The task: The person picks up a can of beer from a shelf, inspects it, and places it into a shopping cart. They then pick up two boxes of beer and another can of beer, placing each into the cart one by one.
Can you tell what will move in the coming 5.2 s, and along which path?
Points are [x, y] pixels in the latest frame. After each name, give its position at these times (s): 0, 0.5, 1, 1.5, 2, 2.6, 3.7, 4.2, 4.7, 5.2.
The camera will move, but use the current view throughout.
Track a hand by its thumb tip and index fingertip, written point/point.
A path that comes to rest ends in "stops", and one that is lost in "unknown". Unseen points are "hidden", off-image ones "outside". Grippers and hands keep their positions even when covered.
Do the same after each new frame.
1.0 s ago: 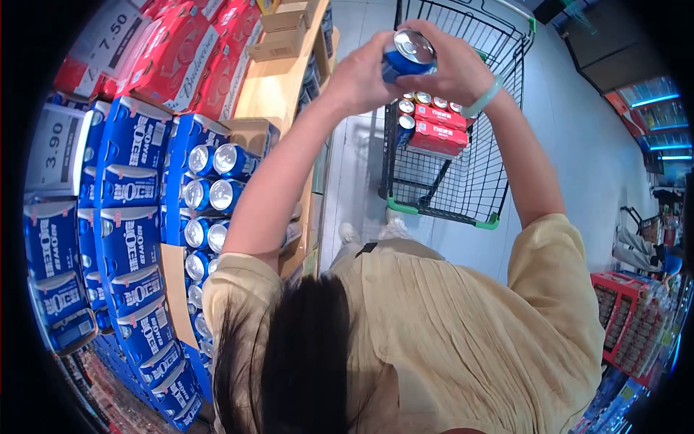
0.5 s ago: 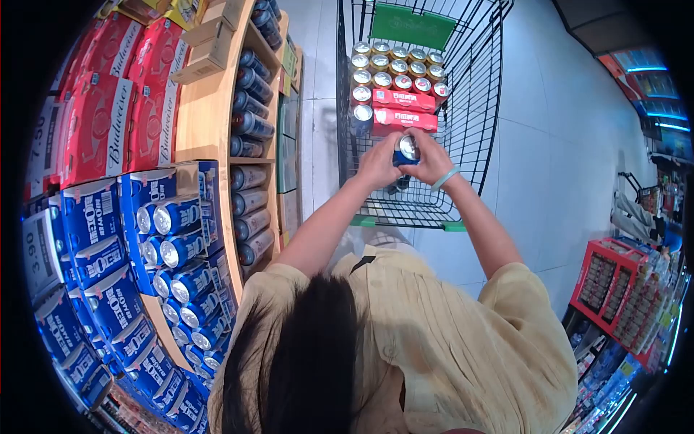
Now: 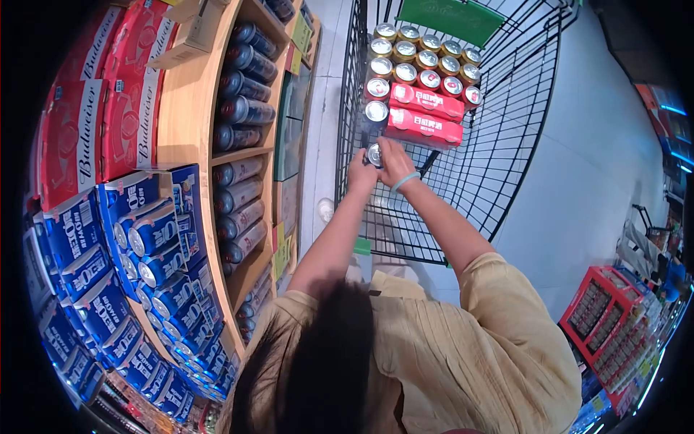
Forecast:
blue beer can: [374, 155] [366, 141] [366, 139] [365, 146] stops
blue beer can: [153, 233] [153, 233] [153, 233] [153, 233] [152, 230] [152, 225] [127, 234] [84, 273] [414, 167] [406, 169]
left hand: [372, 166]/[363, 150] [371, 155]/[354, 144] [377, 158]/[360, 147] [360, 201]/[369, 189] [131, 289]/[108, 266] [147, 254]/[131, 234] [133, 269]/[102, 238] unknown
right hand: [376, 170]/[379, 139] [371, 151]/[367, 126] [373, 157]/[371, 125] [372, 155]/[375, 128] [159, 263]/[117, 239] [156, 254]/[135, 219] [140, 259]/[114, 225] [118, 304]/[57, 262] [394, 206]/[420, 141] [400, 179]/[414, 153]

